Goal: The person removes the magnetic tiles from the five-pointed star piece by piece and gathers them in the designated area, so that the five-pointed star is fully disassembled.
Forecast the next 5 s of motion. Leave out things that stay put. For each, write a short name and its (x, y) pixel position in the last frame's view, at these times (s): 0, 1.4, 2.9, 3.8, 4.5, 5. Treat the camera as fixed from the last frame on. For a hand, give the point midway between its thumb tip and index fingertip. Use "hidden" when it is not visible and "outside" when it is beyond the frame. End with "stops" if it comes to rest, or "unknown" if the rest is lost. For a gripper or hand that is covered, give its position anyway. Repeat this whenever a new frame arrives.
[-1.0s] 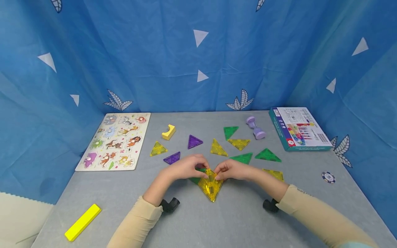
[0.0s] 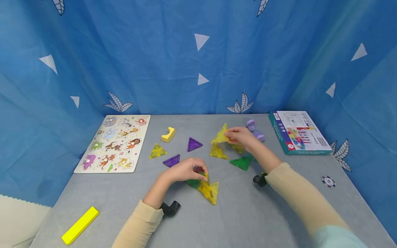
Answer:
yellow triangular magnetic tile: (221, 136) (210, 132) stops
yellow triangular magnetic tile: (215, 190) (213, 187) (242, 180) (246, 186) stops
yellow right-triangle magnetic tile: (206, 189) (207, 188) (205, 187) (211, 185) (215, 179) (207, 166)
pink triangular magnetic tile: hidden hidden hidden (198, 170) (188, 189) (188, 192)
green right-triangle magnetic tile: (194, 183) (193, 183) (193, 183) (194, 185) (198, 191) (197, 195)
left hand: (207, 181) (206, 180) (205, 181) (206, 180) (203, 183) (204, 189)
right hand: (225, 134) (213, 193) (244, 187) (208, 187) (214, 177) (205, 163)

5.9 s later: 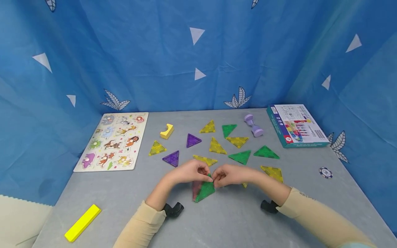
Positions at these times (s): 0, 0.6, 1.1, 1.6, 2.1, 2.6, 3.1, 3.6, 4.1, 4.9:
pink triangular magnetic tile: (196, 189) (201, 193) (203, 195) (199, 161) (191, 120) (191, 122) stops
green right-triangle magnetic tile: (206, 190) (211, 193) (220, 192) (227, 192) (228, 192) (227, 192) (227, 193) (227, 194) (228, 193) (254, 198)
small green triangular magnetic tile: hidden hidden (212, 194) (218, 193) (218, 194) (217, 194) (218, 194) (221, 195) (219, 194) (190, 182)
left hand: (210, 182) (208, 187) (203, 189) (193, 156) (184, 116) (184, 116) (216, 170) (222, 195) (219, 195) (187, 185)
right hand: (213, 185) (217, 191) (229, 189) (236, 190) (237, 192) (236, 192) (234, 193) (231, 195) (232, 195) (260, 195)

